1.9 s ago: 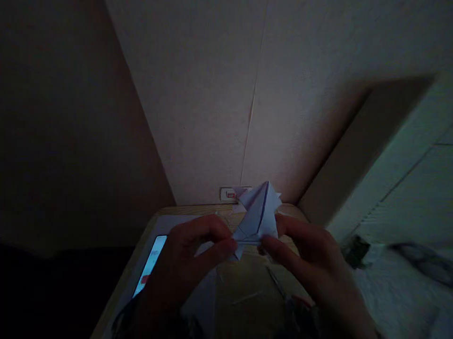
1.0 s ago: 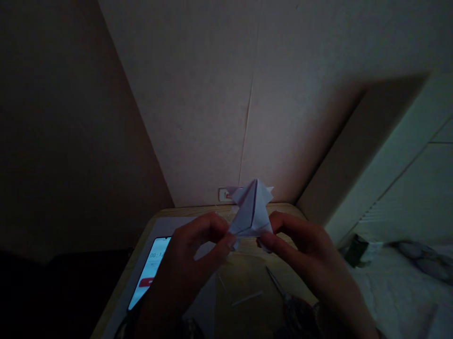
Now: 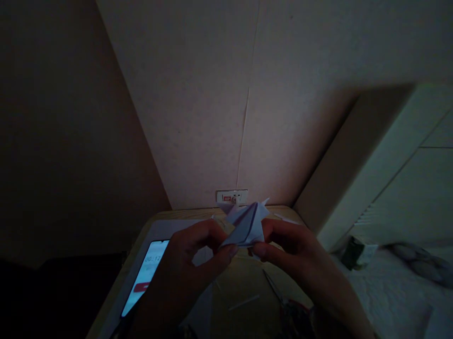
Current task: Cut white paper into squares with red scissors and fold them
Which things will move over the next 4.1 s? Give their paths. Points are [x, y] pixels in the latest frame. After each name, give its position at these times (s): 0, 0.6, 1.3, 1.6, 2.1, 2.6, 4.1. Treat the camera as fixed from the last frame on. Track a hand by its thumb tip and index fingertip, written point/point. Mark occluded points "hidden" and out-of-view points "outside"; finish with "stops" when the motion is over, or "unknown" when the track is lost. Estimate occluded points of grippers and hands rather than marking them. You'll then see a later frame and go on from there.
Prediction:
white origami frog: [246, 226] [247, 228] [247, 226] [248, 225] [244, 226] [251, 271] [240, 217]
right hand: [249, 248]/[261, 258] [246, 245]/[259, 256] [245, 242]/[247, 253] [247, 242]/[255, 255] [243, 245]/[244, 254] [246, 249]/[253, 257] [244, 241]/[247, 257]

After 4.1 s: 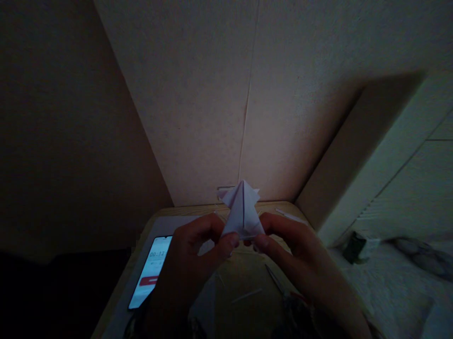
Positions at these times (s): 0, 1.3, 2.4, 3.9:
white origami frog: [242, 212] [237, 212] [237, 210] [259, 209]
left hand: [234, 232]/[228, 251] [231, 232]/[226, 253] [231, 234]/[226, 252] [238, 236]/[236, 243]
right hand: [246, 235]/[249, 250] [250, 235]/[258, 260] [245, 241]/[250, 252] [249, 232]/[248, 242]

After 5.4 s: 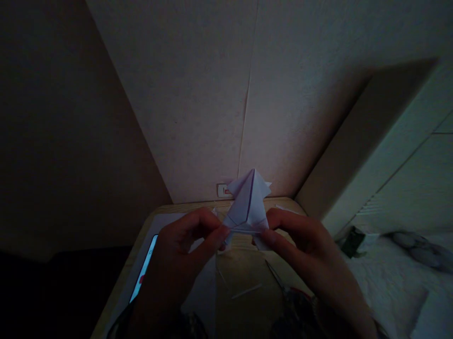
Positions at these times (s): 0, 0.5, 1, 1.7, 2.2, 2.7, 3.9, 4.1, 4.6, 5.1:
white origami frog: [248, 204] [250, 206] [237, 204] [235, 205] [231, 203] [236, 209] [232, 205] [231, 212] [249, 223] [247, 236]
left hand: [228, 226]/[222, 242] [228, 225]/[224, 246] [233, 226]/[229, 236] [234, 229]/[226, 244] [233, 228]/[220, 243] [241, 237]/[240, 237] [234, 230]/[235, 228] [226, 221]/[226, 233] [233, 225]/[234, 235] [211, 217]/[216, 225]
right hand: [252, 229]/[257, 247] [251, 234]/[263, 250] [252, 220]/[253, 230] [253, 230]/[256, 239] [251, 229]/[251, 237] [257, 224]/[264, 237] [250, 219]/[250, 238] [250, 218]/[249, 237] [258, 232]/[265, 245] [265, 259]/[255, 244]

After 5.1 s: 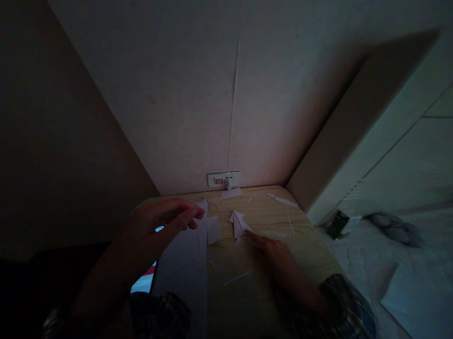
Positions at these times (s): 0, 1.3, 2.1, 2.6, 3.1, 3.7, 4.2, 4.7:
white origami frog: [239, 225] [240, 226] [252, 217] [253, 217] [258, 208] [255, 210] [255, 209] [270, 201]
left hand: [197, 209]/[203, 217] [184, 207]/[191, 215] [191, 209]/[196, 219] [190, 210]/[196, 219] [187, 208]/[193, 218] [189, 211]/[194, 221] stops
right hand: [257, 246]/[247, 233] [245, 244]/[245, 235] [260, 241]/[255, 228] [255, 235]/[255, 228] [259, 227]/[260, 220] [259, 225]/[260, 217] [257, 222]/[256, 215] [266, 216]/[266, 209]

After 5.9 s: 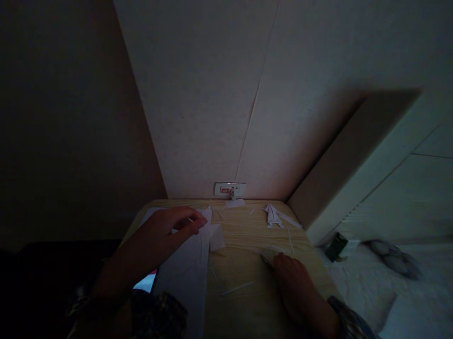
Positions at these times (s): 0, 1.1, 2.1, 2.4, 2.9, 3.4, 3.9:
red-handled scissors: [276, 274] [288, 263] [292, 259] stops
small white paper rectangle: [217, 237] [217, 237] [227, 224] [225, 223] [233, 221] stops
left hand: [204, 220]/[203, 227] [201, 222]/[195, 237] [198, 219]/[190, 236] [202, 220]/[193, 238] [174, 212]/[169, 229] [143, 246]/[134, 225] [149, 276]/[129, 244]
right hand: [270, 273]/[269, 265] [269, 243]/[270, 237] [231, 228]/[232, 221] [234, 225]/[238, 231] [235, 225]/[235, 217] [186, 314]/[177, 271] [212, 264]/[207, 242]

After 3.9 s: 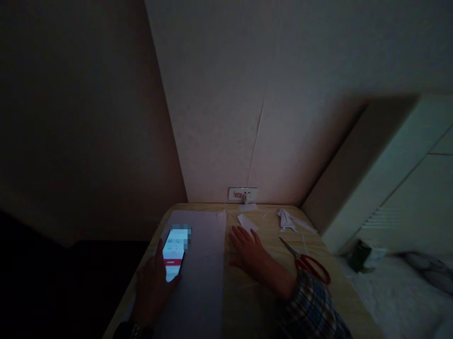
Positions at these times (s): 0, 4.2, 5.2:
smartphone with lit screen: [173, 254] [154, 252] [166, 258]
large white paper sheet: [195, 273] [220, 228] [240, 243]
left hand: [175, 268]/[159, 240] [164, 272]/[146, 247] [196, 214]/[223, 202]
right hand: [228, 262]/[223, 242] [260, 213]/[260, 225] [265, 282]/[246, 269]

